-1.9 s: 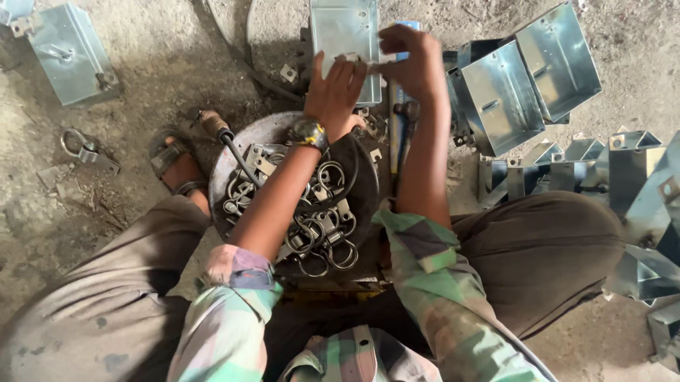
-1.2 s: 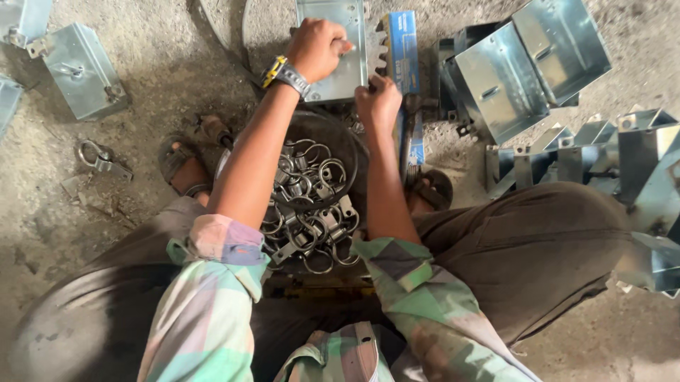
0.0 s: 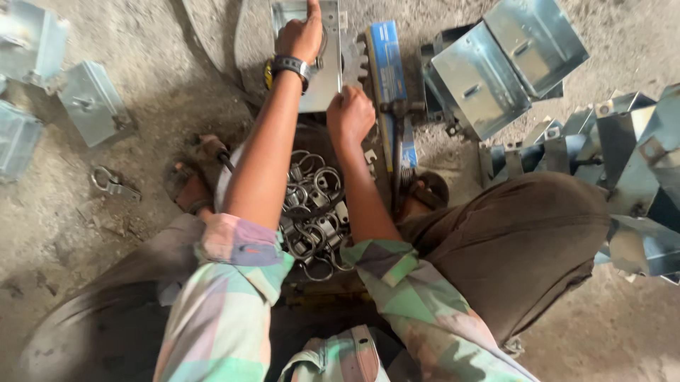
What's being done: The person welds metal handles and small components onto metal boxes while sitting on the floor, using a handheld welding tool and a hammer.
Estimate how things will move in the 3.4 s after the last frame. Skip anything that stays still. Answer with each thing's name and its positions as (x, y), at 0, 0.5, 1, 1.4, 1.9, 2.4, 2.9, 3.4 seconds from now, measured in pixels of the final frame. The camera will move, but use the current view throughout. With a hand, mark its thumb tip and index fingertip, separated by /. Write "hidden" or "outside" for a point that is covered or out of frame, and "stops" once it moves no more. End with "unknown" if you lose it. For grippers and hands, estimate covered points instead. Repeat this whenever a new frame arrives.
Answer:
galvanized metal box: (310, 55) (257, 40) (251, 36) (270, 61) (281, 60) (287, 62) (272, 58) (249, 61)
metal ring handle with bracket: (322, 42) (289, 5) hidden hidden hidden hidden hidden hidden
ball-peen hammer: (398, 133) (398, 133) (397, 129) (396, 127) (381, 55) (334, 64) (364, 54) (375, 94)
left hand: outside/(311, 37) outside (237, 42)/(234, 41) (285, 44)/(266, 47) (289, 41)/(274, 23) (301, 31)/(284, 31) (301, 34)/(283, 34) (236, 34)/(228, 30)
right hand: (342, 94)/(344, 89) (306, 93)/(286, 81) (379, 99)/(385, 88) (394, 146)/(404, 144) (381, 91)/(377, 105) (339, 107)/(344, 118) (353, 99)/(353, 111) (378, 121)/(385, 118)

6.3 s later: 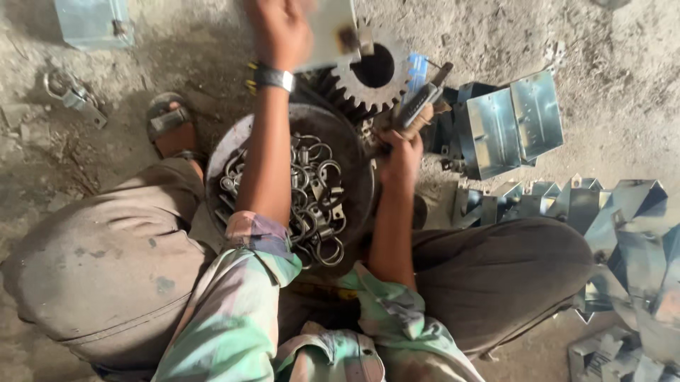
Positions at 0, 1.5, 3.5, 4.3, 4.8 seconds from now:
galvanized metal box: (319, 30) (405, 79) (421, 70) stops
welding electrode holder: (419, 106) (474, 97) (467, 93) stops
left hand: outside/(288, 0) (386, 53)/(387, 52) (383, 54)/(386, 51) (397, 57)/(400, 54) (397, 56)/(398, 56)
right hand: (391, 127)/(394, 119) (377, 111)/(418, 103) (377, 104)/(416, 99) (379, 102)/(421, 96) (375, 105)/(411, 101)

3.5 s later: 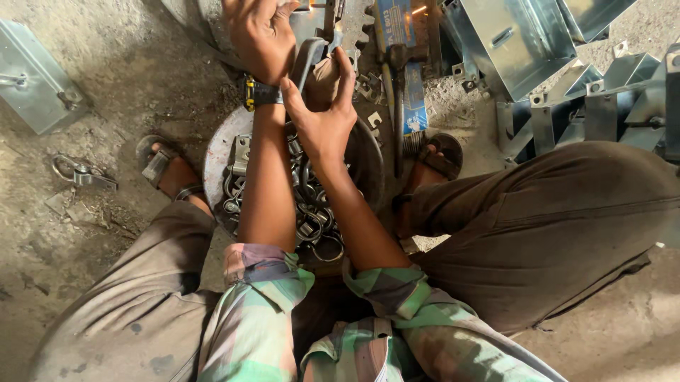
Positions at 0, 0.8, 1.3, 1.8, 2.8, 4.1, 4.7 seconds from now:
galvanized metal box: (306, 27) (306, 27) (306, 27) (306, 27) (301, 34) (254, 52) (265, 67)
metal ring handle with bracket: hidden hidden hidden hidden (298, 9) outside (266, 41)
welding electrode holder: (323, 58) (322, 57) (322, 57) (321, 57) (455, 73) (393, 80) (300, 92)
left hand: outside outside outside (282, 2)/(285, 0) (338, 68)/(252, 42) (236, 70)/(157, 25) (249, 117)/(193, 34)
right hand: (284, 81)/(338, 45) (288, 76)/(341, 39) (287, 80)/(337, 48) (289, 76)/(343, 51) (434, 80)/(481, 68) (385, 114)/(420, 47) (279, 126)/(320, 80)

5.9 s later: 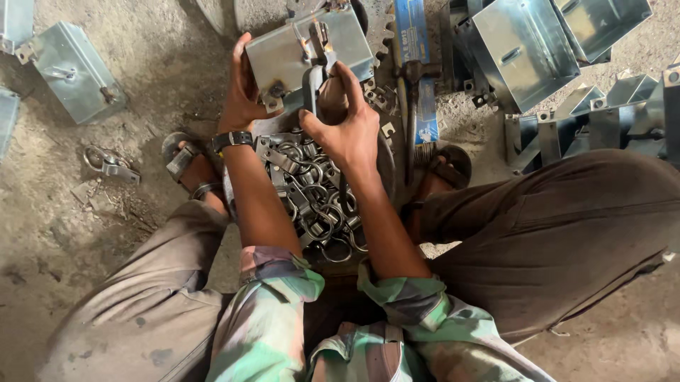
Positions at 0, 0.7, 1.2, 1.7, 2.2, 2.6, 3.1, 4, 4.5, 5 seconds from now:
welding electrode holder: (324, 80) (321, 78) (326, 77) (331, 76) (329, 76) (328, 78) (331, 83) (334, 86) (343, 89) (336, 91)
right hand: (306, 113)/(340, 64) (309, 116)/(341, 62) (317, 105)/(354, 60) (314, 108)/(343, 64) (312, 112)/(340, 66) (312, 112)/(342, 65) (313, 116)/(342, 68) (313, 118)/(340, 71) (326, 122)/(351, 79) (318, 125)/(342, 79)

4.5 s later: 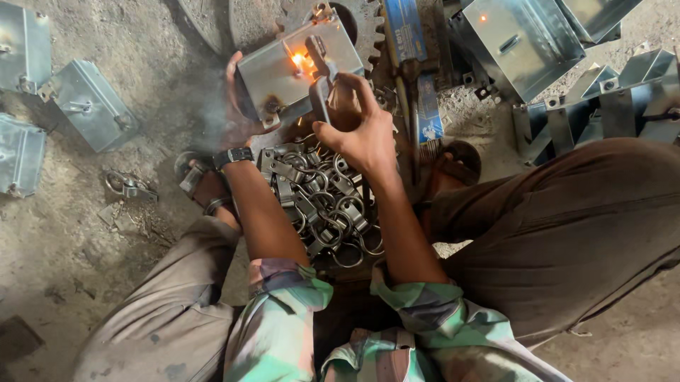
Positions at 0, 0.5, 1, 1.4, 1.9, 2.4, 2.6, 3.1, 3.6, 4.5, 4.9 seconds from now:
galvanized metal box: (299, 68) (300, 68) (304, 67) (302, 65) (300, 62) (326, 14) (318, 13) (314, 3) stops
metal ring handle with bracket: (292, 58) hidden hidden hidden (290, 49) outside outside outside stops
welding electrode holder: (333, 90) (326, 93) (332, 99) (372, 87) (429, 70) (525, 49) (608, 32) outside outside outside outside
blue pack of welding rods: (416, 66) (416, 66) (416, 66) (416, 66) (416, 66) (416, 66) (416, 66) (416, 66) (416, 66) (411, 11) (422, 18)
left hand: (279, 121)/(240, 56) (281, 123)/(239, 50) (283, 119)/(241, 52) (286, 124)/(248, 50) (280, 119)/(234, 42) (304, 63)/outside (294, 67)/outside (412, 89)/(416, 82) (433, 129)/(430, 126) (427, 99)/(402, 95) (436, 87)/(422, 81)
right hand: (319, 126)/(340, 79) (311, 129)/(331, 80) (315, 129)/(332, 79) (330, 117)/(354, 67) (430, 74)/(454, 31) (545, 73)/(570, 5) (658, 45)/outside outside outside outside outside

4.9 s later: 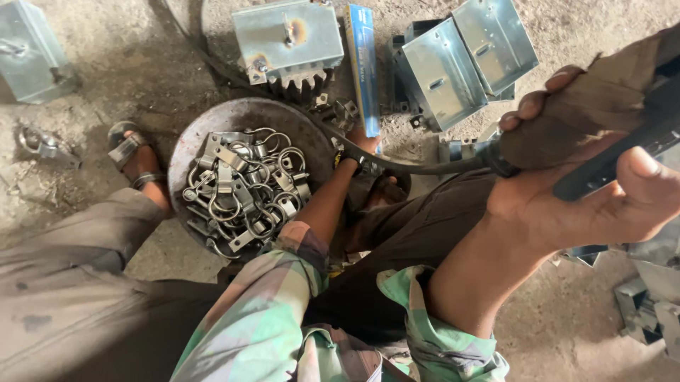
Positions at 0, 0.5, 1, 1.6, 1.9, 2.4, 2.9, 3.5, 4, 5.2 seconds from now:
welding electrode holder: (590, 111) (557, 125) (534, 134) (507, 91) (498, 89) (516, 100) (519, 121) (434, 85) outside outside
blue pack of welding rods: (365, 72) (302, 196) (6, 351) (124, 89) (109, 92) stops
welding rod: hidden hidden hidden hidden hidden (203, 160) (86, 104) (215, 46) outside outside
left hand: (382, 134)/(371, 127) (327, 198)/(324, 200) (178, 268)/(190, 269) (205, 122)/(205, 132) (207, 132)/(200, 145) (228, 186)/(224, 191) (145, 131)/(133, 126) (244, 94)/(238, 79) outside outside

